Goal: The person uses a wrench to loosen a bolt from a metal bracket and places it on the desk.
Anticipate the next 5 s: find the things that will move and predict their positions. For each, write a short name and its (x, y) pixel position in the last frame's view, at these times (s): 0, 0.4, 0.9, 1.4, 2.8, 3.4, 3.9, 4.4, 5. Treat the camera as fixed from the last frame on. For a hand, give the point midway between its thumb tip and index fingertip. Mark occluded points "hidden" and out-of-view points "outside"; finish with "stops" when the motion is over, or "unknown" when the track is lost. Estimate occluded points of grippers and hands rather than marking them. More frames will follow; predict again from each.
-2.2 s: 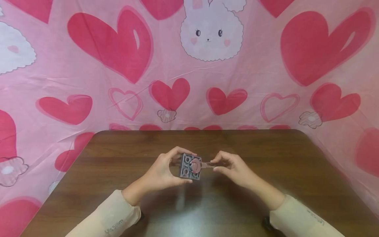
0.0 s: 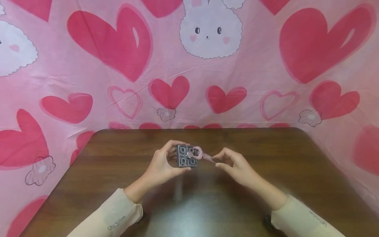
silver combination wrench: (211, 159) (210, 157) (209, 161) (213, 168) (227, 160) (236, 166) (236, 167) (237, 168) (244, 166)
square gray metal bracket: (187, 156) (185, 151) (189, 157) (192, 172) (186, 182) (185, 170) (184, 170) (186, 169) (190, 168)
silver hex bolt: (191, 154) (190, 149) (193, 156) (196, 171) (190, 182) (189, 169) (189, 169) (191, 168) (185, 169)
left hand: (188, 159) (187, 154) (190, 160) (193, 175) (188, 185) (183, 172) (184, 172) (187, 172) (192, 170)
right hand: (215, 164) (212, 165) (209, 168) (212, 171) (224, 165) (231, 170) (230, 171) (231, 172) (222, 160)

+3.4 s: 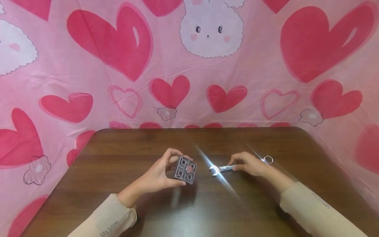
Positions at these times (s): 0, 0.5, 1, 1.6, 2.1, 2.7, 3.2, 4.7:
silver combination wrench: (236, 167) (236, 168) (237, 168) (244, 166) stops
square gray metal bracket: (185, 170) (184, 170) (186, 169) (190, 168) (196, 166) (200, 164) stops
left hand: (183, 172) (184, 172) (187, 172) (192, 170) (198, 168) (203, 167) stops
right hand: (232, 170) (231, 171) (231, 172) (222, 160) (208, 169) (205, 165) (204, 166) (206, 169)

